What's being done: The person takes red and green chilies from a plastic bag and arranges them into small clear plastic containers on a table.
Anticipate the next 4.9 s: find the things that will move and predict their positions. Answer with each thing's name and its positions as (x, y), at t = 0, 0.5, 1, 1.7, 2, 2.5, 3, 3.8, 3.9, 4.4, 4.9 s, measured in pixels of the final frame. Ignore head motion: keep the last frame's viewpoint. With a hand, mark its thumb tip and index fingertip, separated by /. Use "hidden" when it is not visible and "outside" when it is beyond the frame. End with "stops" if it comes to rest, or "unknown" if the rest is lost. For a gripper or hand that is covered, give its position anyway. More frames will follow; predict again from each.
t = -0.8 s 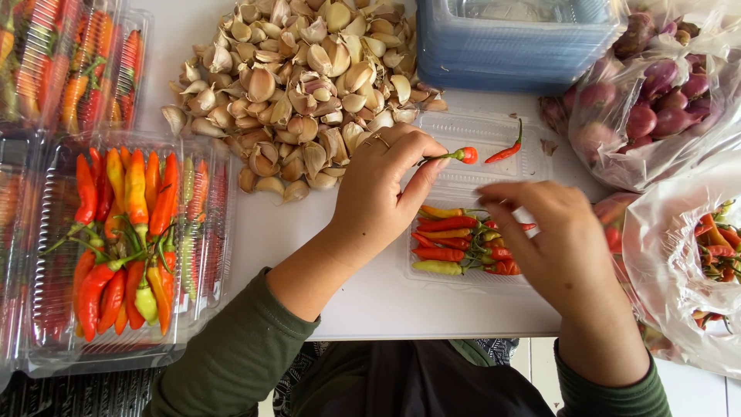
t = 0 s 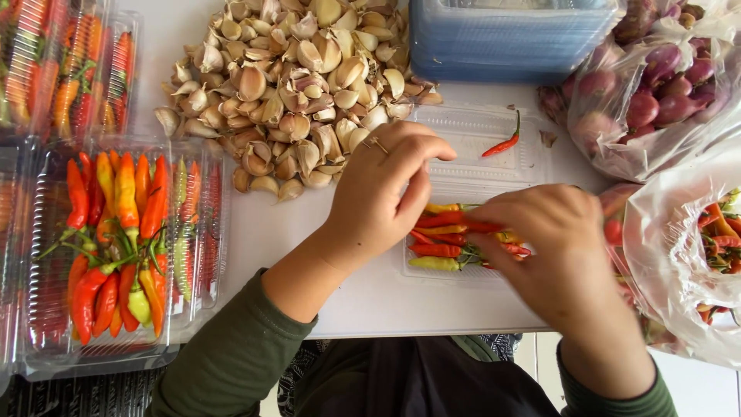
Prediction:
slender red chili: (502, 146) (502, 146) (502, 146) (502, 146) (500, 148) (499, 150) (527, 191) (522, 217) (521, 218) (509, 221) (515, 225)
left hand: (414, 160)/(447, 153) (420, 171)/(446, 174) (417, 172)/(443, 175) (454, 209)/(467, 206) (460, 245)/(454, 223) (449, 243)/(446, 230) (470, 235)/(466, 217) (476, 229)/(467, 219) (473, 220)/(463, 213) (427, 163)/(422, 164) (403, 158)/(394, 151)
right hand: (466, 234)/(469, 217) (456, 248)/(453, 230) (492, 229)/(488, 213) (529, 178)/(523, 166) (532, 155)/(505, 134) (510, 153)/(505, 143) (535, 206)/(543, 161) (526, 239)/(508, 215) (526, 239)/(515, 218) (518, 245)/(509, 226) (554, 232)/(572, 184)

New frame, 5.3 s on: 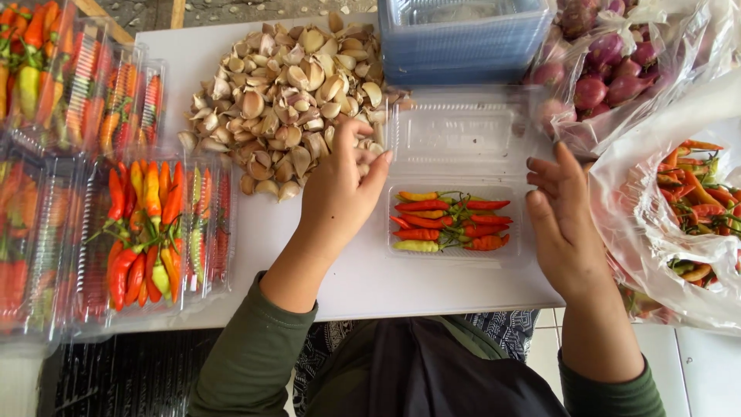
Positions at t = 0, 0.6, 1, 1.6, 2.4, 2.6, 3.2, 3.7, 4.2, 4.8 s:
clear plastic clamshell container: (455, 185) (453, 221) (451, 218) (289, 197) (296, 76) (277, 62) (269, 22) outside outside outside
pile of garlic cloves: (293, 104) (293, 104) (293, 104) (293, 104) (293, 104) (293, 104) (293, 104) (305, 105) (327, 101) (331, 103)
left hand: (388, 157)/(370, 140) (395, 262)/(402, 221) (400, 248)/(392, 226) (244, 312)/(187, 284) outside (37, 323)/outside (128, 308)/(63, 285) (281, 117)/(231, 83) (252, 79)/(190, 81) (252, 75)/(191, 93)
right hand: (537, 197)/(559, 148) (540, 274)/(527, 222) (515, 242)/(529, 219) (397, 163)/(384, 144) (350, 57)/(313, 45) (326, 37)/(292, 28) outside outside outside outside

